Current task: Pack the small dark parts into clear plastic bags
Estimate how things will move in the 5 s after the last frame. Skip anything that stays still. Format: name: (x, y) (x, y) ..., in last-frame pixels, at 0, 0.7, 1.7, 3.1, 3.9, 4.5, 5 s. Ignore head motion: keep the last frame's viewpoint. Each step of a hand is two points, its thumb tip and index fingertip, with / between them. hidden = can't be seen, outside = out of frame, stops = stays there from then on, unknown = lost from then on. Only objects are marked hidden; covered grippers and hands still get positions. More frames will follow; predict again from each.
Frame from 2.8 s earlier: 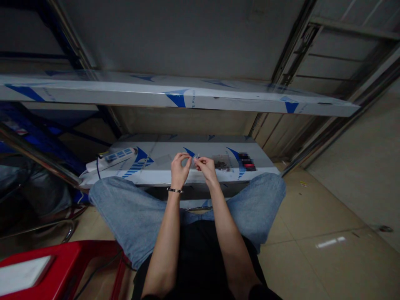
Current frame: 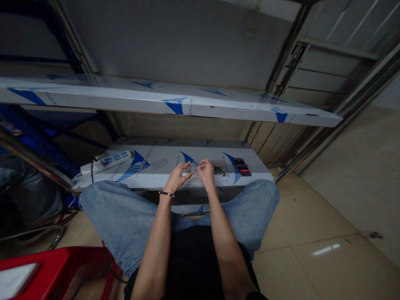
clear plastic zip bag: (191, 170) (191, 171) (197, 176) (190, 172) (188, 169) (188, 170) (189, 173)
left hand: (193, 174)/(192, 164) (190, 172)/(193, 168) (196, 184)/(201, 178) (192, 170)/(193, 166) (194, 168)/(191, 165) (193, 170)/(192, 170) (189, 164)/(189, 163)
right hand: (200, 169)/(200, 165) (192, 167)/(197, 167) (196, 184)/(192, 184) (206, 165)/(205, 162) (202, 153)/(202, 153) (189, 166)/(190, 165) (202, 165)/(201, 164)

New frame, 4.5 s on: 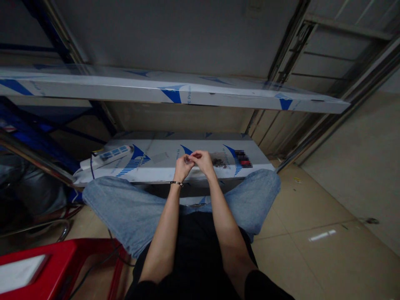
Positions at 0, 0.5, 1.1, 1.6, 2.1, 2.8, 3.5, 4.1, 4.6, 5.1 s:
clear plastic zip bag: (188, 162) (189, 165) (186, 166) (186, 168) (188, 167) (185, 168) (188, 166) (189, 164) (186, 148) (188, 146)
left hand: (193, 162)/(192, 161) (189, 155)/(189, 155) (192, 159)/(190, 159) (193, 165)/(194, 163) (190, 157)/(190, 157) (193, 160)/(190, 160) (196, 159)/(194, 157) (194, 155)/(193, 151) (189, 152)/(188, 146) (195, 156)/(192, 157)
right hand: (189, 157)/(190, 157) (202, 157)/(201, 156) (205, 152)/(208, 150) (187, 158)/(187, 159) (203, 150)/(201, 150) (201, 147)/(201, 147) (191, 152)/(191, 152) (193, 151)/(192, 155) (193, 153)/(194, 157) (194, 153)/(195, 153)

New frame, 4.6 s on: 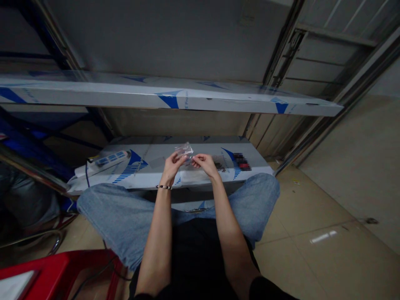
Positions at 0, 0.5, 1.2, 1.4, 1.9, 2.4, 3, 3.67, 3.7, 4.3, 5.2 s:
clear plastic zip bag: (184, 153) (186, 151) (183, 150) (186, 149) (185, 148) (185, 152) (191, 165) (192, 166) (192, 167) (188, 170) (193, 172)
left hand: (188, 158)/(186, 151) (193, 161)/(190, 162) (188, 159)/(187, 161) (185, 156)/(184, 157) (189, 158)/(185, 156) (188, 160)/(188, 157) (185, 155)/(188, 161) (189, 154)/(189, 158) (190, 154)/(190, 159) (188, 158)/(186, 163) (193, 163)/(191, 168)
right hand: (192, 158)/(192, 162) (193, 158)/(194, 158) (190, 157)/(191, 157) (192, 155)/(193, 156) (192, 155)/(193, 154) (192, 159)/(194, 155) (198, 155)/(198, 158) (196, 155)/(197, 160) (196, 155)/(196, 160) (189, 159)/(190, 165) (193, 163)/(194, 166)

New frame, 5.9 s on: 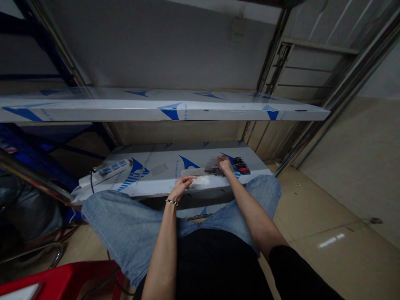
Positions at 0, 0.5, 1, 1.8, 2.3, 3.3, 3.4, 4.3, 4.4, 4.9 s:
clear plastic zip bag: hidden hidden hidden (212, 168) (198, 164) (194, 173) (193, 173) (192, 173) (192, 173) (194, 176)
left hand: (194, 180)/(196, 179) (206, 192)/(208, 191) (196, 197)/(198, 183) (199, 193)/(199, 185) (195, 168)/(193, 163) (194, 169)/(192, 171) (194, 168)/(192, 171) (193, 168)/(193, 171) (192, 168)/(192, 171) (194, 174)/(194, 177)
right hand: (217, 156)/(218, 158) (221, 181)/(225, 168) (197, 182)/(195, 171) (213, 172)/(211, 170) (201, 163)/(199, 161) (199, 163)/(199, 161) (193, 165)/(193, 167) (192, 168)/(191, 168) (191, 168)/(192, 169) (195, 174)/(195, 175)

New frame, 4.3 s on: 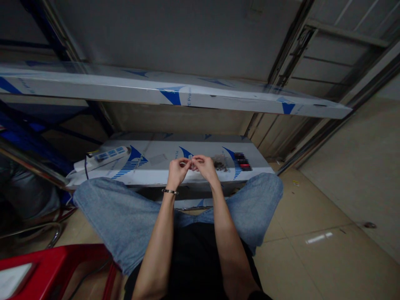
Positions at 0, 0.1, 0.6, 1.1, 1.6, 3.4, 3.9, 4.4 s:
clear plastic zip bag: (191, 166) (191, 166) (193, 169) (195, 163) (192, 159) (194, 164) (194, 168) (161, 163)
left hand: (192, 161)/(193, 164) (192, 161)/(192, 164) (194, 167)/(193, 170) (191, 163)/(191, 164) (185, 157)/(187, 156) (193, 159)/(193, 158) (192, 166)/(192, 169) (161, 162)/(159, 163)
right hand: (192, 160)/(191, 161) (191, 161)/(191, 162) (194, 168)/(194, 168) (196, 162)/(197, 158) (195, 157)/(199, 152) (202, 158)/(197, 160) unknown

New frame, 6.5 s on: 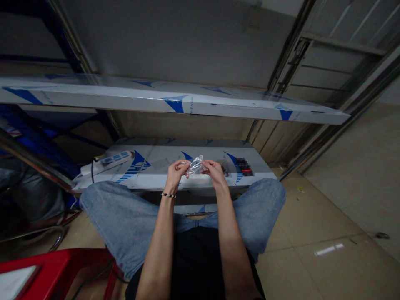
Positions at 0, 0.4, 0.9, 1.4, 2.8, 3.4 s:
left hand: (190, 165)/(189, 163) (192, 163)/(191, 166) (197, 165)/(196, 168) (195, 167)/(197, 172) (187, 162)/(190, 163) (187, 165)/(186, 165)
right hand: (201, 162)/(201, 164) (195, 165)/(198, 167) (194, 165)/(195, 167) (193, 165)/(195, 168) (199, 163)/(205, 160) (199, 167)/(196, 165)

